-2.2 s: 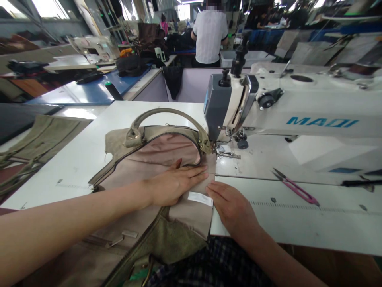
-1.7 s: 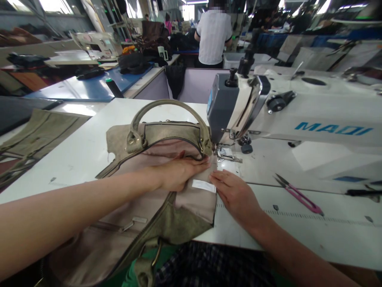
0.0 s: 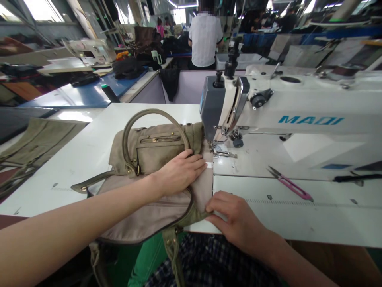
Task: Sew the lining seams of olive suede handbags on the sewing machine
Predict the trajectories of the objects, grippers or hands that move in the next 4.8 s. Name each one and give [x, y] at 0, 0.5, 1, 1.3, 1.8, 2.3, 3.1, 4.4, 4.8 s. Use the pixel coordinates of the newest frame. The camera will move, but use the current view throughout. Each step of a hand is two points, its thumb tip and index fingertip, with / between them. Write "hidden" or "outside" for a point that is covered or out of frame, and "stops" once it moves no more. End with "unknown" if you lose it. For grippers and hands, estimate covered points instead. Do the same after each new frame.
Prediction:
olive suede handbag: [155, 175] [160, 168] [159, 166] [158, 167] [163, 159] [165, 144] [166, 133] hidden hidden
olive suede handbag: [39, 145] [39, 145] [39, 145] [39, 145] [39, 145] [39, 145] [39, 145] [11, 142] outside
left hand: [197, 174]/[208, 167] [199, 165]/[209, 159] [197, 241]/[208, 185] [179, 199]/[203, 182] [192, 190]/[204, 186] [192, 167]/[203, 165] [180, 151]/[188, 132] [23, 156]/[17, 150] outside
right hand: [209, 214]/[209, 220] [216, 191]/[212, 197] [214, 193]/[207, 195] [217, 192]/[211, 197] [219, 195]/[208, 188] [216, 174]/[207, 166] [215, 174]/[208, 161] unknown

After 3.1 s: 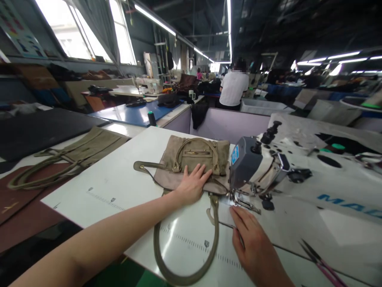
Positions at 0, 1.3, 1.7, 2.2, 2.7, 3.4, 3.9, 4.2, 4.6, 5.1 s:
olive suede handbag: [87, 150] [81, 146] [74, 142] [55, 189] [138, 234] [133, 243] [137, 241] [136, 236] [137, 247] [133, 244]
left hand: [201, 187]/[212, 170] [86, 158]/[84, 153] [37, 135]/[30, 139] outside [190, 189]/[186, 178] [185, 183]/[180, 186] [179, 175]/[168, 178] [178, 172]/[188, 165] [190, 189]/[191, 202] [201, 202]/[201, 191]

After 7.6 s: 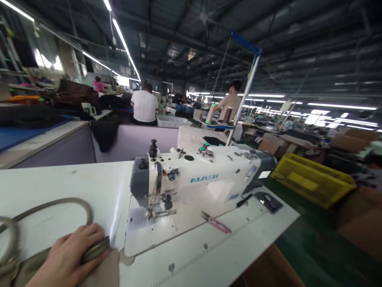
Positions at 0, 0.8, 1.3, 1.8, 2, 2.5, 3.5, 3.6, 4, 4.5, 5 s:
olive suede handbag: hidden [39, 252] outside outside outside outside outside outside outside [59, 280] outside

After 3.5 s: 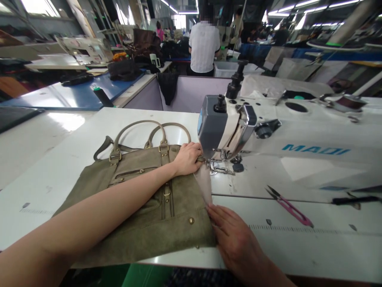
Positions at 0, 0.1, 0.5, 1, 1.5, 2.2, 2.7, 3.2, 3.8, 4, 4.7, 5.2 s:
olive suede handbag: [143, 203] [144, 203] [146, 197] [152, 185] [134, 198] [117, 212] [131, 227] [125, 232] [124, 236] [129, 225] [146, 185] [154, 168]
left hand: [201, 162]/[201, 160] [202, 162]/[201, 159] [201, 159]/[202, 158] [195, 153]/[200, 149] [173, 181]/[173, 186] [171, 235]/[175, 221] [169, 244]/[197, 234] [181, 224]/[193, 221] [191, 243]/[207, 225] [194, 239]/[206, 217] [193, 193]/[205, 183] [194, 166]/[203, 163]
right hand: [220, 231]/[203, 221] [221, 231]/[203, 221] [219, 225]/[202, 218] [214, 223]/[198, 212] [214, 228]/[197, 220] [195, 271]/[179, 255] outside/[175, 278] outside/[182, 284] [214, 279]/[196, 265] [217, 261]/[199, 248] [210, 215]/[202, 213] [211, 187]/[201, 185]

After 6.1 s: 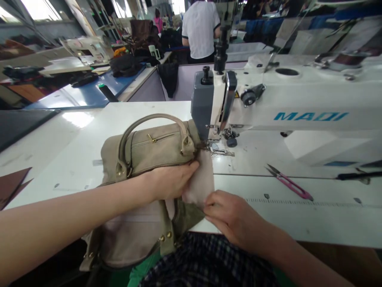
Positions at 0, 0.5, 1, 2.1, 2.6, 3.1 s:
olive suede handbag: [149, 183] [153, 179] [155, 168] [156, 158] [160, 144] [161, 129]
left hand: [182, 186]/[199, 179] [190, 182]/[199, 182] [195, 225]/[199, 181] [187, 189]/[201, 182] [191, 167]/[203, 163] [193, 152]/[204, 146]
right hand: [209, 214]/[206, 223] [204, 204]/[200, 210] [204, 185]/[199, 190] [212, 191]/[201, 187] [214, 172]/[203, 164] [213, 172]/[206, 160]

